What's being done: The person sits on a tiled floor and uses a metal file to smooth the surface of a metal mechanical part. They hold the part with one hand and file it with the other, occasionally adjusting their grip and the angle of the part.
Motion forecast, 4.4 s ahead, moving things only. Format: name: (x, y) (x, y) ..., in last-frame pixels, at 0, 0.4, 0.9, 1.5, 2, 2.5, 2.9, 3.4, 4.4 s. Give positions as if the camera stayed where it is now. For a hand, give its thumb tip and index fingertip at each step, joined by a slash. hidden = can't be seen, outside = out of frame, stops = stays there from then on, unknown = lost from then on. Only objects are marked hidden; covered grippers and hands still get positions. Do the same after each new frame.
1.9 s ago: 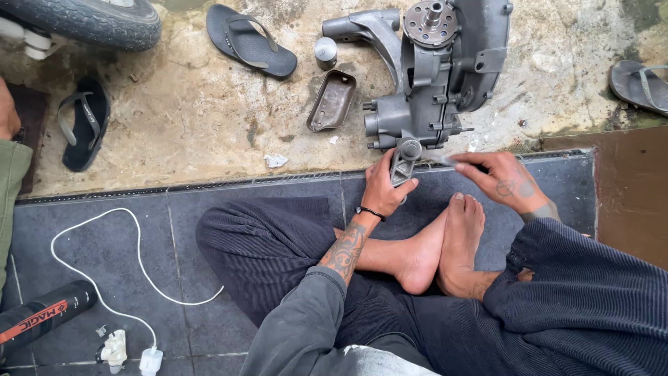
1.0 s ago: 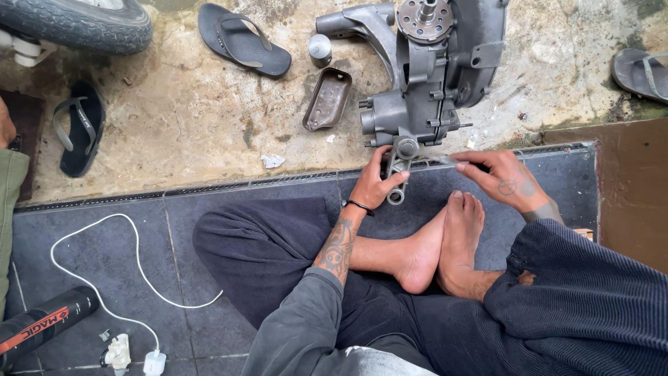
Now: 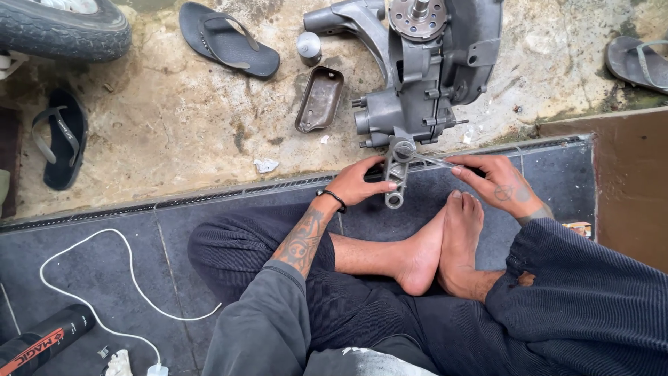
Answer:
right hand: (454, 170)/(445, 160) (455, 169)/(446, 163) (459, 166)/(450, 157) (464, 169)/(453, 161) (464, 168)/(455, 159) (454, 175)/(443, 168) (451, 167)/(442, 161) (450, 171)/(441, 167) (468, 166)/(460, 157)

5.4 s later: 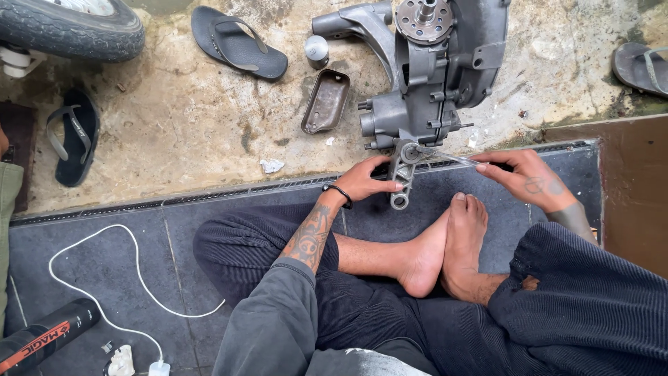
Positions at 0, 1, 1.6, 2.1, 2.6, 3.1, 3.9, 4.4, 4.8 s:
slim metal file: (449, 157) (433, 176) (434, 173) (430, 179) (430, 181) (430, 183) (428, 202) (431, 201) (438, 182)
left hand: (402, 188)/(393, 160) (402, 187)/(395, 161) (402, 189)/(392, 162) (403, 199)/(391, 159) (402, 208)/(397, 139) (401, 210)/(413, 151) (401, 179)/(413, 149) (401, 177)/(413, 149) (398, 187)/(412, 150)
right hand: (477, 165)/(468, 158) (449, 181)/(441, 176) (452, 181)/(445, 172) (448, 186)/(440, 178) (448, 189)/(440, 180) (449, 189)/(439, 181) (447, 205)/(436, 201) (455, 203)/(445, 201) (469, 188)/(460, 184)

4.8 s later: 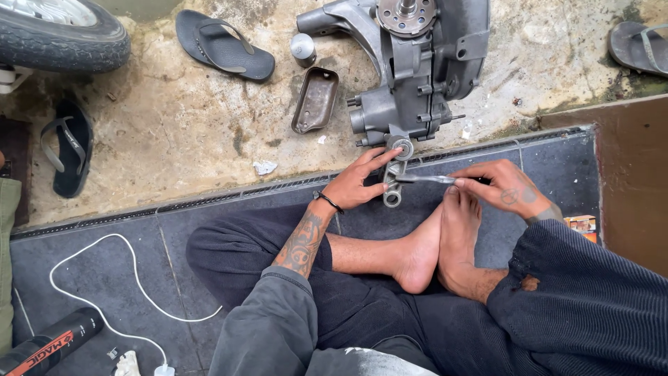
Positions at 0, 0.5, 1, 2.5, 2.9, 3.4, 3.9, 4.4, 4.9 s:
slim metal file: (428, 179) (431, 177) (430, 175) (429, 160) (422, 172) (417, 178) (418, 183) (424, 184) (429, 185)
left hand: (387, 186)/(400, 147) (387, 193)/(399, 150) (386, 193)/(399, 149) (392, 192)/(389, 138) (394, 191)/(388, 140) (379, 175)/(387, 147) (390, 163)/(391, 153) stops
right hand: (459, 184)/(451, 179) (460, 182)/(451, 176) (458, 180)/(449, 173) (452, 168)/(445, 162) (440, 178)/(435, 173) (443, 183)/(437, 179) (442, 186)/(436, 183) (446, 188)/(441, 185) (454, 189)/(447, 184)

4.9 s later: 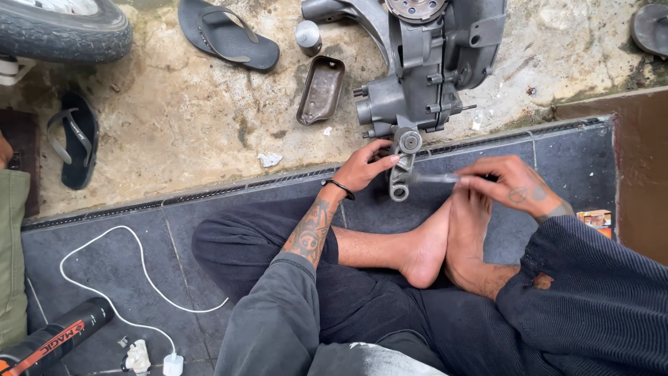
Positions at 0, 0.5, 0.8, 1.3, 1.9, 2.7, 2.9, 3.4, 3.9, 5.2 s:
slim metal file: (437, 179) (438, 177) (437, 175) (445, 164) (443, 145) (442, 155) (442, 139) (453, 137) (428, 157) (423, 165)
right hand: (463, 182)/(456, 177) (468, 179)/(460, 174) (469, 181)/(461, 176) (469, 171)/(462, 163) (467, 152)/(461, 145) (464, 160)/(458, 157) (472, 151)/(467, 145) (479, 145)/(473, 139) (450, 175)/(440, 172) (444, 185)/(436, 173)

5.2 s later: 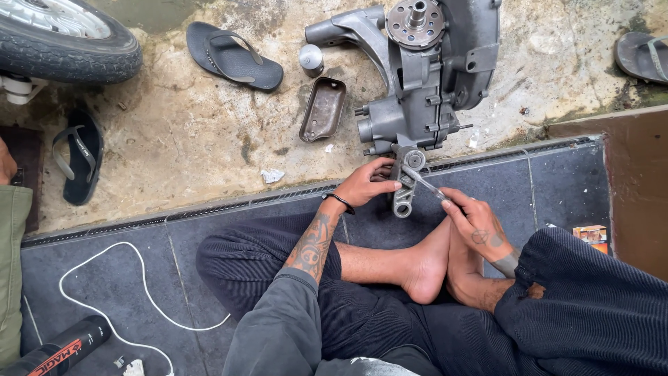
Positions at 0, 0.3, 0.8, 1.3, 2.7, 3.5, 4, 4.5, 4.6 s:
slim metal file: (425, 183) (434, 172) (432, 175) (428, 185) (421, 161) (424, 161) (420, 164) (431, 176) (427, 166)
right hand: (446, 202)/(438, 190) (454, 196)/(446, 183) (451, 197)/(445, 185) (445, 199)/(438, 187) (441, 179)/(433, 168) (448, 181)/(440, 168) (441, 184)/(435, 171) (451, 196)/(443, 183) (448, 184)/(440, 172)

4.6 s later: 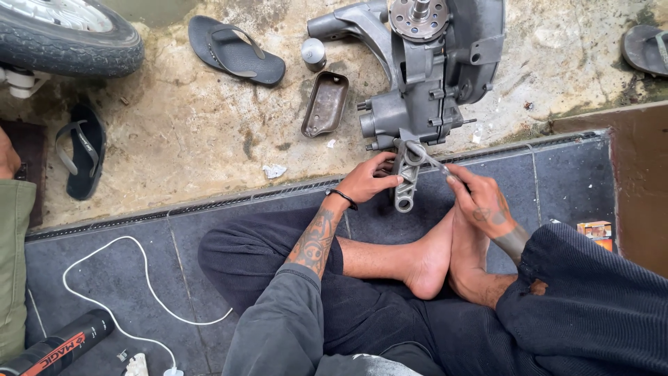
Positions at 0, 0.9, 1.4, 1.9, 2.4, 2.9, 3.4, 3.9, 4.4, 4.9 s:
slim metal file: (430, 160) (450, 149) (445, 146) (429, 153) (438, 167) (440, 159) (428, 140) (432, 159) (446, 173) (443, 157)
right hand: (451, 179)/(444, 166) (472, 173)/(465, 160) (466, 166)/(458, 154) (453, 173)/(445, 160) (463, 184)/(453, 172) (467, 180)/(456, 167) (449, 157)/(440, 145) (451, 174)/(442, 162) (467, 187)/(458, 176) (467, 177)/(458, 164)

